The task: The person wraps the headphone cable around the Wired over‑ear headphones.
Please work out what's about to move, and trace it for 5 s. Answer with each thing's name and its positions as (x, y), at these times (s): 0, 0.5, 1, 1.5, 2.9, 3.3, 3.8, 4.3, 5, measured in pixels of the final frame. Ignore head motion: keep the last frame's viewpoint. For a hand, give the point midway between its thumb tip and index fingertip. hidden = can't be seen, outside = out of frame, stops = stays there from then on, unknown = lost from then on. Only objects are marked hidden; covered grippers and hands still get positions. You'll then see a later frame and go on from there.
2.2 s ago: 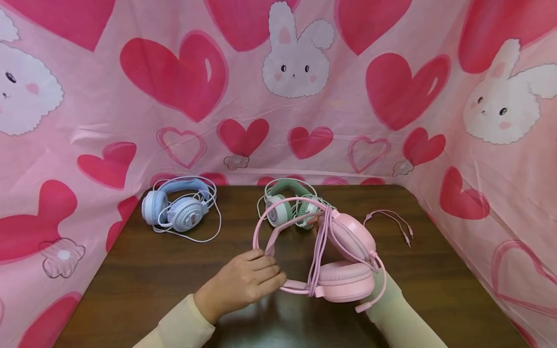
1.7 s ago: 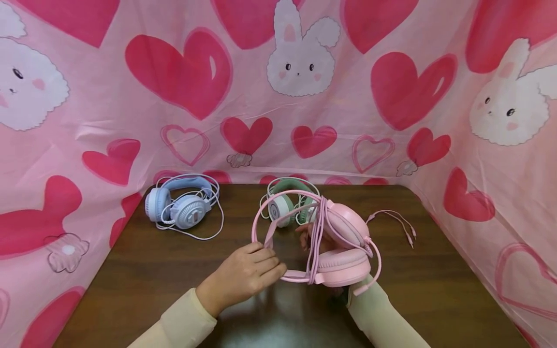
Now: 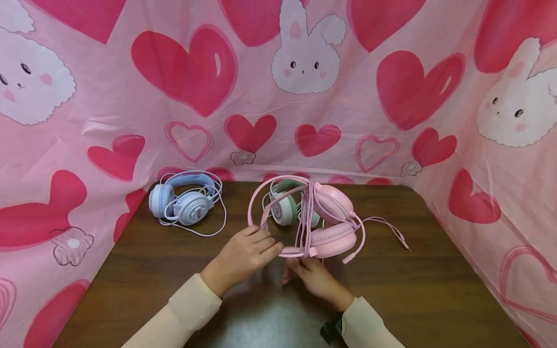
pink wired headset: (312, 219) (310, 218) (309, 216) (309, 214) (300, 214) (298, 215) (298, 215) (298, 220) (299, 234)
left hand: (277, 248) (276, 245) (275, 241) (276, 239) (268, 241) (266, 241) (265, 242) (264, 248) (267, 261)
right hand: (286, 269) (285, 270) (285, 265) (287, 269) (297, 283) (304, 279) (317, 272) (330, 257) (337, 250)

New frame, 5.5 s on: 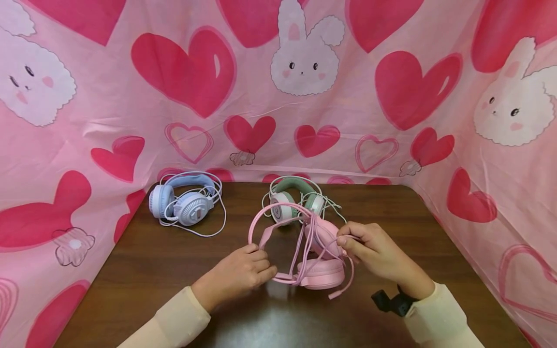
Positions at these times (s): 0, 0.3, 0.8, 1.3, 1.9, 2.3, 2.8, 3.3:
pink wired headset: (304, 247) (310, 258) (320, 270) (319, 270) (320, 271) (321, 272) (324, 273) (331, 277)
left hand: (269, 273) (275, 282) (280, 292) (279, 294) (279, 294) (280, 294) (282, 296) (285, 298)
right hand: (340, 246) (341, 244) (342, 237) (337, 229) (337, 226) (338, 226) (341, 226) (343, 219)

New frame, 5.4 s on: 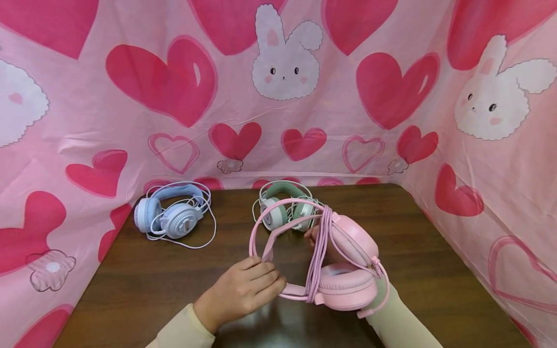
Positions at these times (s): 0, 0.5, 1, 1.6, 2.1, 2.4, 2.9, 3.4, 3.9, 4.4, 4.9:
pink wired headset: (324, 257) (319, 241) (313, 228) (305, 218) (305, 217) (306, 218) (296, 210) (286, 202) (284, 207) (289, 216) (294, 226)
left hand: (280, 287) (278, 269) (276, 257) (275, 248) (276, 245) (276, 248) (271, 243) (262, 234) (260, 237) (262, 245) (266, 254)

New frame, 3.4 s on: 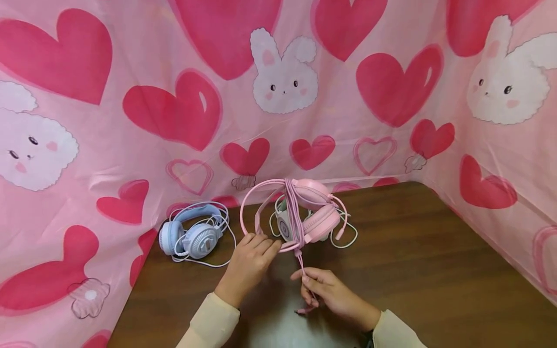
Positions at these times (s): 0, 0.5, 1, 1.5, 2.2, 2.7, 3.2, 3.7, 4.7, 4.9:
pink wired headset: (297, 213) (295, 218) (300, 226) (306, 236) (318, 256) (324, 272) (328, 283) (335, 287) (327, 279) (329, 280)
left hand: (276, 246) (274, 249) (277, 257) (281, 265) (291, 288) (296, 304) (299, 313) (304, 316) (300, 308) (301, 309)
right hand: (298, 284) (304, 288) (316, 284) (323, 285) (330, 272) (333, 271) (338, 275) (325, 270) (330, 288) (324, 287)

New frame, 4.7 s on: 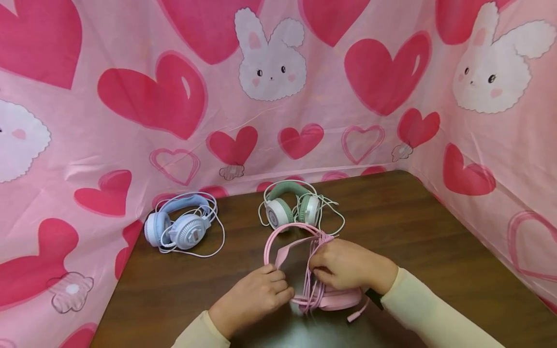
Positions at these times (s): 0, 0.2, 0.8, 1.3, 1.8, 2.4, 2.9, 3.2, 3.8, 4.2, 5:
pink wired headset: (315, 268) (316, 268) (314, 267) (314, 267) (312, 266) (314, 265) (313, 264) (312, 263) (315, 260) (315, 257) (320, 253)
left hand: (288, 296) (289, 297) (287, 294) (286, 293) (283, 292) (283, 292) (280, 289) (277, 286) (272, 271) (272, 266) (274, 261)
right hand: (317, 276) (311, 275) (310, 296) (309, 291) (313, 258) (323, 239) (328, 239) (331, 241) (334, 238) (333, 237) (341, 233)

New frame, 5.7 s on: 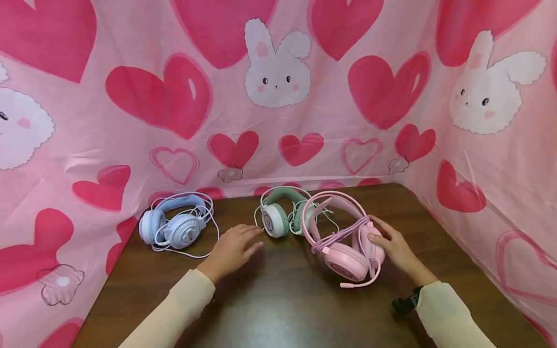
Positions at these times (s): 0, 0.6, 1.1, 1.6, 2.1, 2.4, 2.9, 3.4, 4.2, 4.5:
pink wired headset: (345, 238) (362, 223) (372, 216) (375, 208) stops
green wired headset: (286, 212) (286, 212) (286, 212) (286, 212) (286, 212) (289, 214) (288, 216) (288, 218) (285, 221) (284, 223)
left hand: (262, 240) (261, 213) (261, 208) (263, 209) (264, 212) (265, 212) (262, 213) (260, 213) (253, 222) (251, 224)
right hand: (372, 227) (393, 218) (403, 213) (403, 206) (404, 204) (405, 203) (408, 204) (405, 205) (413, 196) (401, 193)

